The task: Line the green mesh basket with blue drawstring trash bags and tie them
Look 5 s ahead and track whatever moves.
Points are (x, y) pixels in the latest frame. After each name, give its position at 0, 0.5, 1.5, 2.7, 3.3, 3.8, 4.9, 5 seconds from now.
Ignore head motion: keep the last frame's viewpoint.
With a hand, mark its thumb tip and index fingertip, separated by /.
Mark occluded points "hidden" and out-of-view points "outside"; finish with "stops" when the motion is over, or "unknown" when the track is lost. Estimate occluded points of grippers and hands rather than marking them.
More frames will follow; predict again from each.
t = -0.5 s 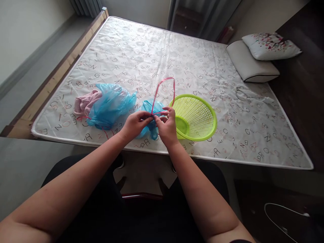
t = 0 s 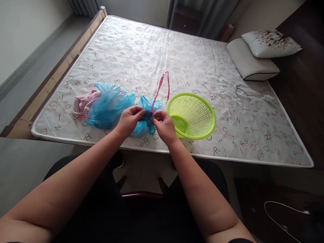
left hand: (148, 110)/(144, 112) (146, 114)/(146, 114) (146, 116)/(146, 116) (151, 116)/(148, 117) (144, 113)/(142, 118) (146, 111)/(143, 115) (151, 121)/(147, 119) (151, 121)/(149, 121)
right hand: (149, 117)/(153, 117) (153, 112)/(156, 116) (160, 109)/(166, 114) (149, 120)/(150, 121) (154, 114)/(157, 118) (159, 114)/(157, 112) (157, 116)/(156, 113) (156, 116)/(155, 114)

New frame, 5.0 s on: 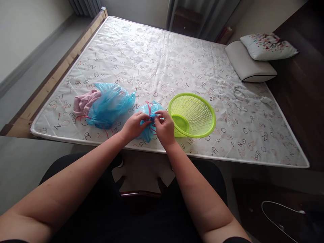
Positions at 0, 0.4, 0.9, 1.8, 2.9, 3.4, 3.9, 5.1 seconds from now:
blue drawstring trash bag: (149, 120) (144, 118) (141, 120) (133, 132) (136, 110) (138, 110) (135, 111) (144, 125)
left hand: (150, 121)/(149, 121) (135, 105)/(133, 107) (131, 103)/(128, 105) (135, 117)/(131, 110) (122, 98)/(123, 107) unknown
right hand: (156, 116)/(155, 114) (159, 122)/(156, 115) (161, 117)/(158, 118) (151, 132)/(148, 126) (154, 116)/(157, 124) (148, 127)/(146, 130) (150, 118)/(147, 134) (168, 111)/(164, 112)

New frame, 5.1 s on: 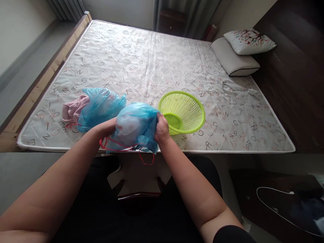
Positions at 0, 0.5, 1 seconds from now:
blue drawstring trash bag: (136, 127) (131, 125) (134, 114)
right hand: (158, 111)/(154, 113) (158, 109)/(158, 115) (136, 124)/(146, 104)

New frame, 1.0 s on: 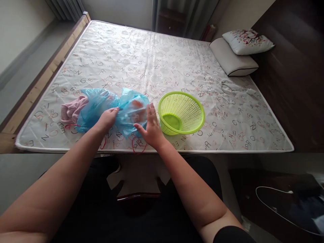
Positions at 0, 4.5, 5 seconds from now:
blue drawstring trash bag: (133, 114) (102, 101) (134, 117)
white, orange and gray patterned cloth: hidden (139, 137) (131, 124)
left hand: (121, 108)/(122, 112) (123, 115)/(119, 116) (130, 123)/(128, 120)
right hand: (135, 124)/(145, 104) (147, 130)/(146, 119) unknown

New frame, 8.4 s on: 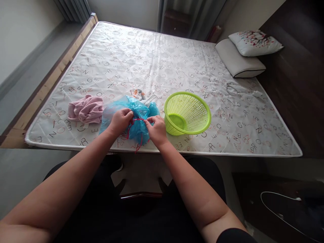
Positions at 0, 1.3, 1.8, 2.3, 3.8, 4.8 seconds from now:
left hand: (134, 114)/(132, 119) (135, 113)/(129, 112) (145, 121)/(139, 124) unknown

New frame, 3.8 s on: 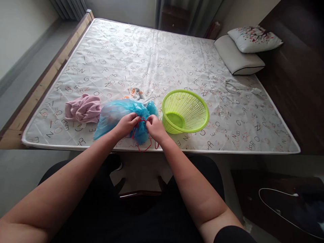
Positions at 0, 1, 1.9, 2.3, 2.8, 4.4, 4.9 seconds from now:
right hand: (146, 122)/(145, 122) (145, 117)/(144, 119) (146, 116)/(148, 117) (142, 126)/(145, 124) (146, 115)/(152, 115) (140, 131)/(147, 134) (131, 127)/(136, 118)

